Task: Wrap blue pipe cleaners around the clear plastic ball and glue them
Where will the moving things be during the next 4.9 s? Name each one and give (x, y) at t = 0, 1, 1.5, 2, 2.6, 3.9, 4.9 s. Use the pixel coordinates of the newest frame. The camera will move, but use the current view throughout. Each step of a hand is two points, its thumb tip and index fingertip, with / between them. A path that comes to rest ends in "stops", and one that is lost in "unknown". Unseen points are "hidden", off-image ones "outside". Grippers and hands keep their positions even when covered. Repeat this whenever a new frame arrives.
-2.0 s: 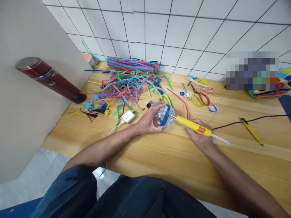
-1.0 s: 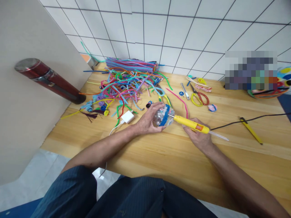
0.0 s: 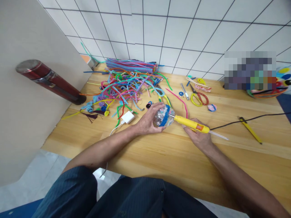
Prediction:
yellow hot glue gun: (192, 124) (188, 126) (215, 114) (237, 104) (241, 106) stops
clear plastic ball with blue band: (164, 116) (164, 114) (164, 117) (163, 118) (163, 118) (157, 116) (157, 116)
light blue pipe cleaner: hidden hidden hidden hidden hidden (159, 90) (200, 88)
left hand: (164, 128)/(166, 106) (163, 126)/(163, 104) (163, 125)/(163, 105) (165, 126)/(165, 105) (166, 127)/(164, 105) (150, 93)/(151, 79) (179, 72)/(174, 70)

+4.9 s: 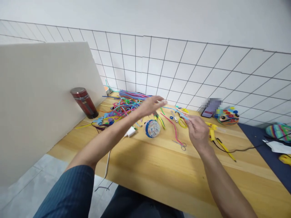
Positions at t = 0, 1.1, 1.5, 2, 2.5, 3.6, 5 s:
light blue pipe cleaner: (178, 111) (191, 112) (196, 106) (196, 118) (192, 128) (187, 131) (171, 129)
left hand: (166, 102)/(164, 101) (188, 134)/(182, 139) (188, 140)/(184, 146) (182, 142)/(182, 149) (174, 144)/(175, 148) (166, 150)/(165, 156) (168, 153)/(165, 158)
right hand: (185, 119)/(181, 117) (189, 113)/(187, 117) (193, 112)/(191, 115) (197, 111)/(197, 114) (201, 111)/(199, 116) (200, 111)/(196, 113) (183, 116)/(185, 121)

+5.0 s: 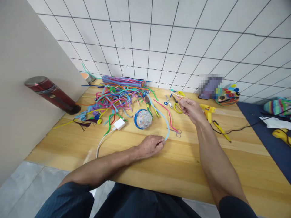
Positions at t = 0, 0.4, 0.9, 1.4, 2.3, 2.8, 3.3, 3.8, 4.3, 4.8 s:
light blue pipe cleaner: (165, 117) (159, 116) (148, 119) (156, 126) (158, 127) stops
left hand: (162, 143)/(160, 148) (162, 143)/(159, 148) (165, 136)/(162, 143) (174, 142)/(173, 147) (175, 144)/(174, 149) (175, 144)/(170, 150) stops
right hand: (178, 101)/(180, 107) (161, 121)/(167, 125) (170, 105)/(169, 109) (170, 105)/(168, 106) (170, 102)/(168, 103) (166, 104)/(168, 107) (166, 104)/(168, 106) (170, 104)/(170, 106) (171, 106)/(170, 108) (173, 107)/(171, 107)

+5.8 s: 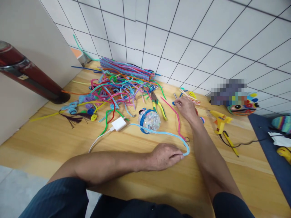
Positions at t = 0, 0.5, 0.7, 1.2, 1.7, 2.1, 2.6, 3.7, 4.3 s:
clear plastic ball with blue band: (150, 122) (150, 122) (150, 122) (150, 122) (150, 122) (150, 122) (150, 122) (150, 122) (159, 125)
light blue pipe cleaner: (165, 133) (165, 133) (165, 133) (165, 133) (166, 131) (172, 142) (235, 127) (165, 97) (159, 106)
left hand: (183, 157)/(180, 161) (183, 157)/(178, 162) (183, 157)/(178, 162) (183, 157)/(178, 162) (182, 157)/(179, 161) (192, 168)/(184, 171) (193, 176)/(188, 176) (163, 134)/(156, 108) (163, 135)/(158, 115)
right hand: (177, 103)/(173, 103) (175, 102)/(173, 102) (175, 103)/(173, 103) (177, 101)/(175, 101) (174, 129)/(175, 134) (196, 166)/(189, 165) (237, 180)/(213, 166) (177, 129)/(178, 132) (165, 124)/(170, 127)

